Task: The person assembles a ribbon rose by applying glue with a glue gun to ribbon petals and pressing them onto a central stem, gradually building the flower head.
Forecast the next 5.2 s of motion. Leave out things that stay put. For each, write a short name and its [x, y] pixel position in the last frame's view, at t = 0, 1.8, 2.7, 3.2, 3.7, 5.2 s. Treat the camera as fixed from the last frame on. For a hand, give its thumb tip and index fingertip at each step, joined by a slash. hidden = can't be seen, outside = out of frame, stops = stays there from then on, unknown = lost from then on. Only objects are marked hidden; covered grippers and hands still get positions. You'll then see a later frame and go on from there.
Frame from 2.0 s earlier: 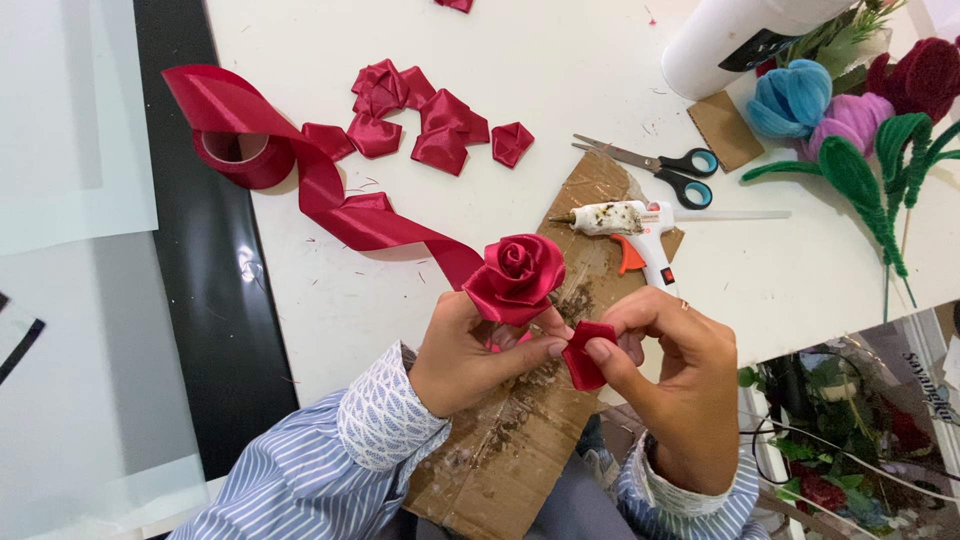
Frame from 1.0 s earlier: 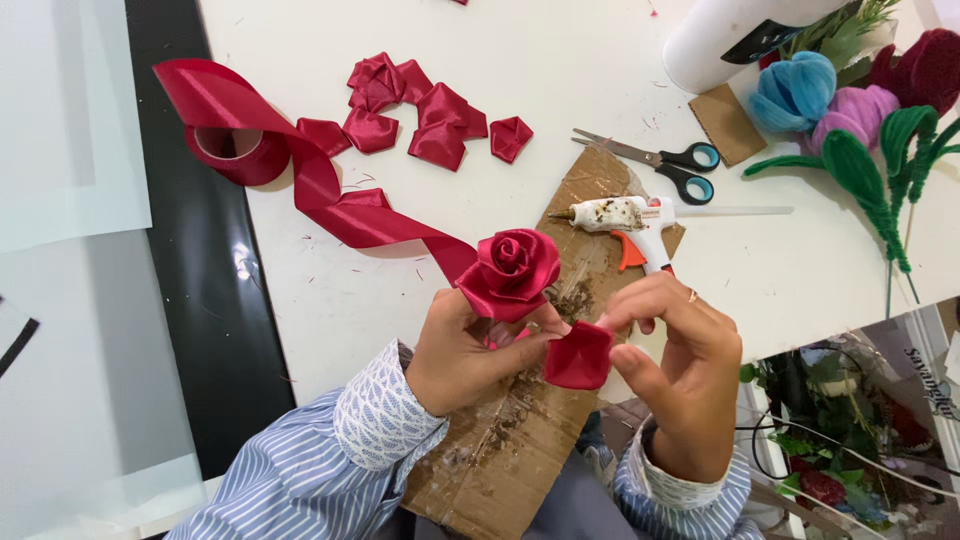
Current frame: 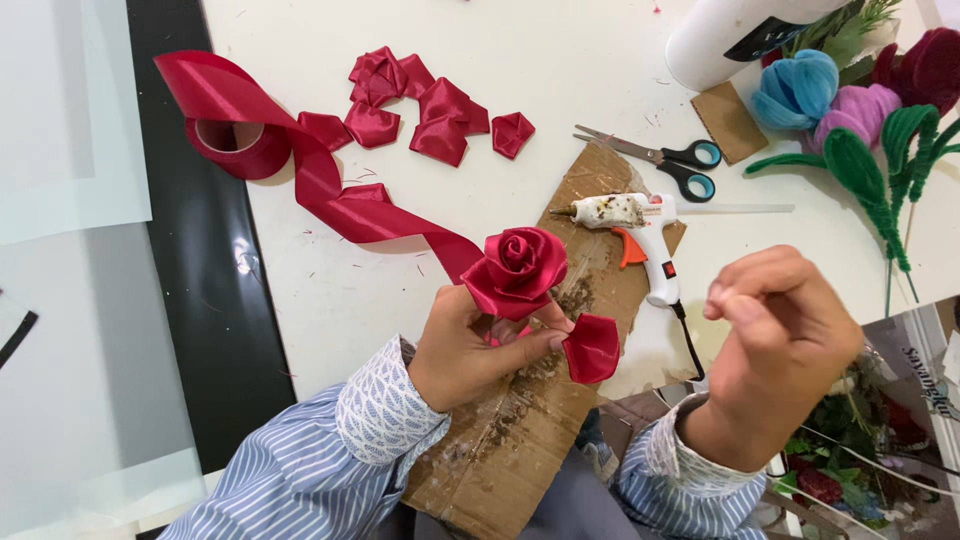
right hand: [726, 295]/[725, 301] [863, 385]/[914, 235] [672, 348]/[650, 280] unknown

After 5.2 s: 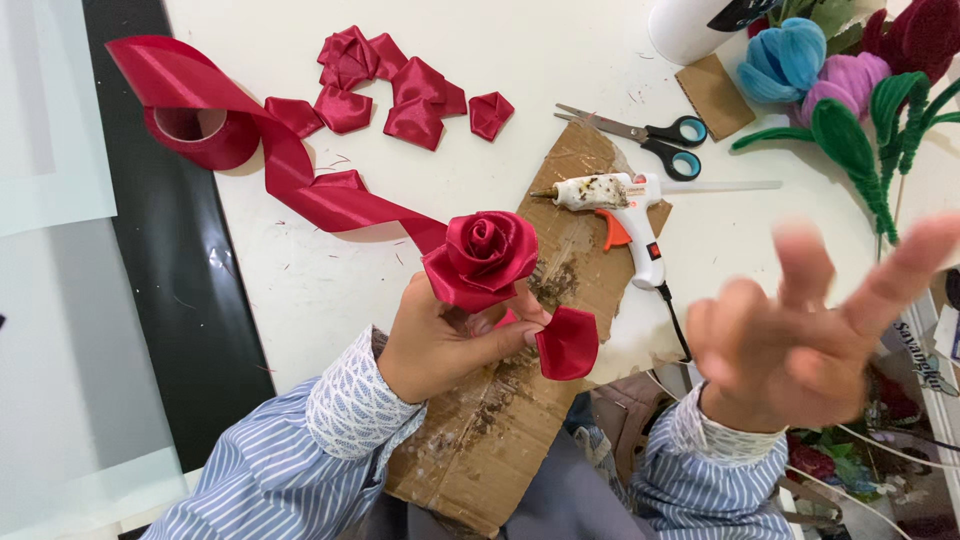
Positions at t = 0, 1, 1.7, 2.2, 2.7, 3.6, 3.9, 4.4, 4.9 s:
red ribbon rose on a stem: [482, 258] [506, 274] [514, 262] [508, 258] [518, 279] [541, 303] stops
folded red ribbon petal: [567, 343] [578, 351] [630, 368] [596, 350] [576, 327] [579, 319] [582, 317] hidden hidden
left hand: [537, 334]/[527, 296] [547, 340]/[538, 312] [491, 293]/[528, 281] [487, 299]/[540, 294] [507, 305]/[529, 315] [508, 323]/[546, 311] [509, 320]/[545, 310] [510, 318]/[540, 307] [513, 319]/[534, 314]
right hand: [787, 343]/[927, 260] [562, 348]/[622, 376] [645, 347]/[668, 374] [623, 341]/[632, 349] [601, 326]/[607, 330] [583, 310]/[594, 310] [584, 294]/[594, 305] [539, 333]/[604, 301] [546, 325]/[625, 309]

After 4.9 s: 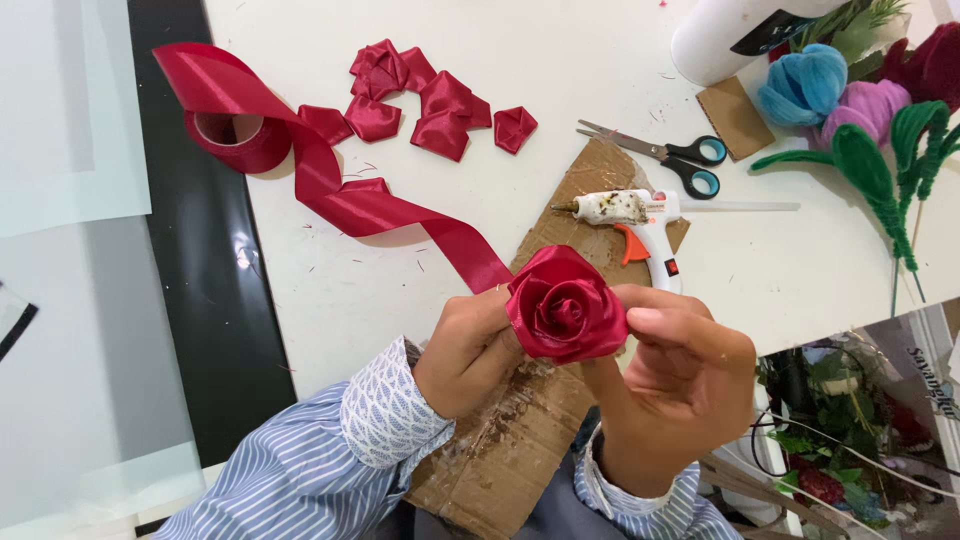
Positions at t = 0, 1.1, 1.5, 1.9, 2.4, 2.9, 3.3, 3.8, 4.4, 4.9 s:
red ribbon rose on a stem: [566, 306] [577, 329] [570, 347] [568, 346] [563, 358] [573, 360] [577, 360] [578, 359] [564, 337] [568, 339]
left hand: [536, 327]/[555, 323] [537, 345]/[570, 307] [549, 365]/[563, 330] [548, 369]/[566, 347] [552, 375]/[570, 339] [572, 380]/[574, 336] [568, 369]/[574, 336] [564, 366]/[578, 334] [552, 350]/[559, 296] [553, 344]/[566, 304]
right hand: [572, 334]/[651, 321] [567, 345]/[674, 317] [559, 353]/[659, 337] [551, 363]/[659, 349] [559, 410]/[685, 327] [579, 375]/[684, 296] [583, 383]/[680, 297] [572, 384]/[688, 318] [573, 375]/[691, 328] [621, 375]/[681, 329]

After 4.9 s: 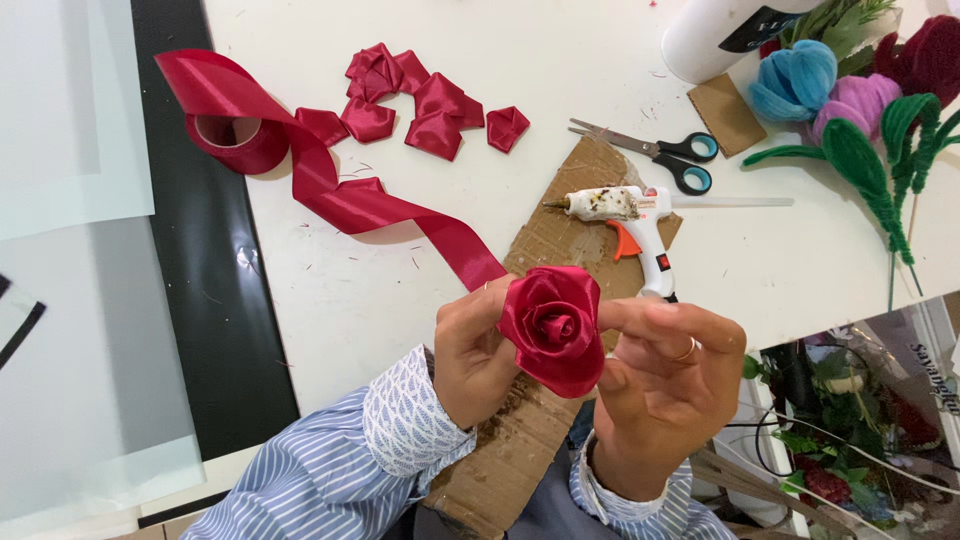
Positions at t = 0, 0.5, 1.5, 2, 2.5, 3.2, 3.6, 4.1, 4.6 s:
red ribbon rose on a stem: [552, 328] [555, 330] [568, 344] [576, 350] [578, 349] [576, 341] [576, 341] [574, 340] [566, 342]
left hand: [538, 333]/[552, 296] [541, 329]/[554, 305] [534, 329]/[547, 328] [536, 334]/[553, 329] [541, 335]/[553, 331] [545, 332]/[553, 321] [545, 333]/[552, 316] [514, 375]/[501, 340] [541, 385]/[522, 354]
right hand: [601, 361]/[661, 316] [597, 361]/[642, 327] [545, 373]/[662, 351] [533, 362]/[671, 353] [544, 357]/[689, 351] [531, 369]/[669, 329] [525, 378]/[666, 325] [528, 372]/[665, 325] [528, 367]/[645, 323]

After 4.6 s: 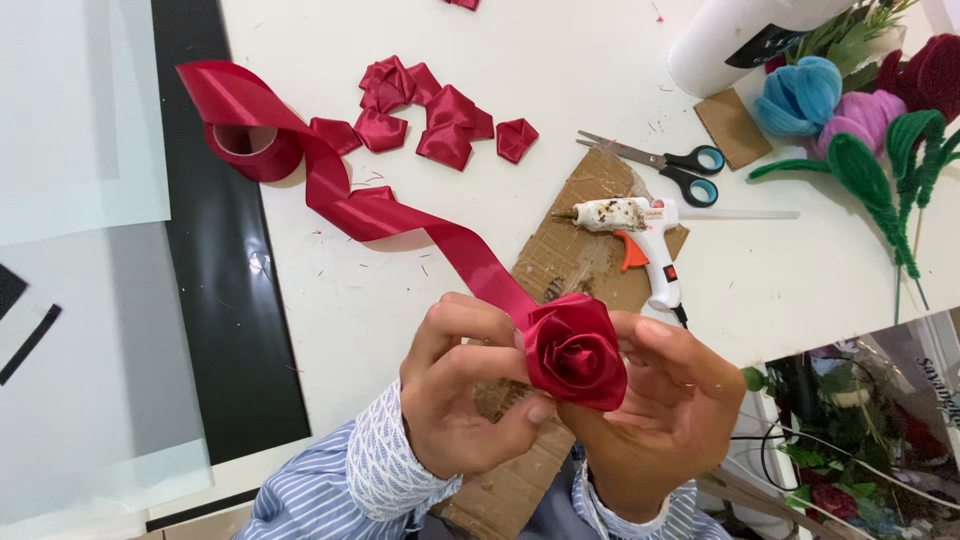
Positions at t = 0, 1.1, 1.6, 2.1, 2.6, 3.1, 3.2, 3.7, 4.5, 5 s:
red ribbon rose on a stem: [574, 351] [570, 356] [561, 363] [536, 383] [537, 382] [538, 374] [536, 368] [531, 359] [552, 385] [551, 382]
left hand: [549, 393]/[531, 362] [548, 391]/[534, 373] [518, 376]/[525, 366] [497, 384]/[503, 368] [498, 377]/[501, 363] [501, 372]/[483, 358] [499, 366]/[484, 348] [504, 348]/[489, 314] [509, 377]/[507, 350] [515, 373]/[508, 350]
right hand: [536, 376]/[652, 334] [546, 373]/[660, 341] [556, 383]/[645, 338] [577, 382]/[607, 360] [579, 371]/[574, 360] [576, 372]/[573, 355] [576, 371]/[572, 351] [562, 360]/[568, 341] [567, 384]/[583, 379] [530, 371]/[583, 358]

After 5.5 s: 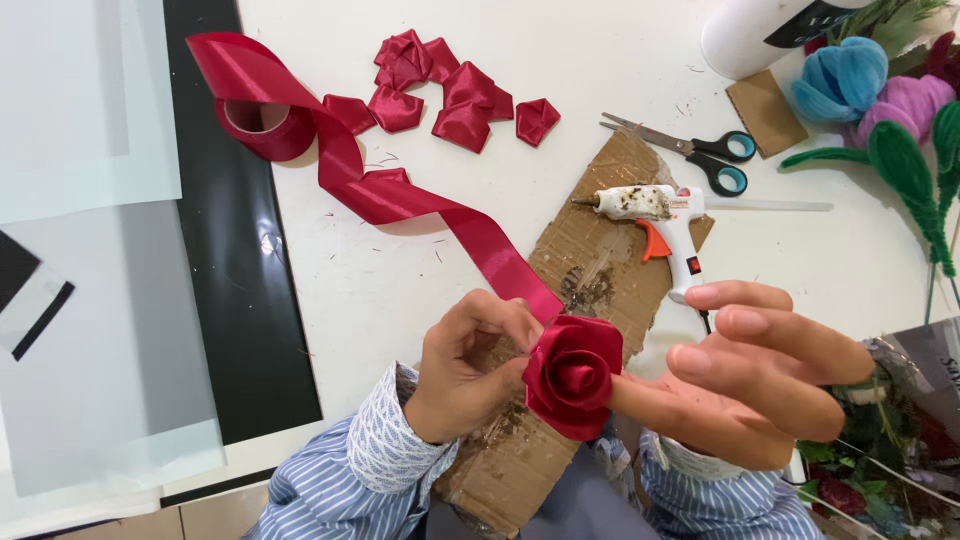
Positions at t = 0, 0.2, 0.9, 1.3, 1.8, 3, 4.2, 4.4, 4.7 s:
red ribbon rose on a stem: [574, 375] [572, 373] [578, 354] [593, 333] [597, 331] [578, 320] [588, 318] stops
white hot glue gun: [660, 212] [660, 212] [660, 212] [660, 212] [660, 212] [725, 228] [734, 329] stops
left hand: [533, 366]/[523, 343] [533, 355]/[510, 349] [543, 344]/[528, 331] [566, 309]/[574, 277] [557, 307]/[558, 281] [542, 307]/[544, 274] [547, 304]/[549, 274] stops
right hand: [573, 367]/[625, 385] [559, 363]/[638, 360] [632, 338]/[631, 324] [660, 347]/[650, 329] [606, 393]/[684, 399] [680, 281]/[744, 255] [672, 371]/[766, 360] [679, 370]/[762, 360] [684, 374]/[755, 362]

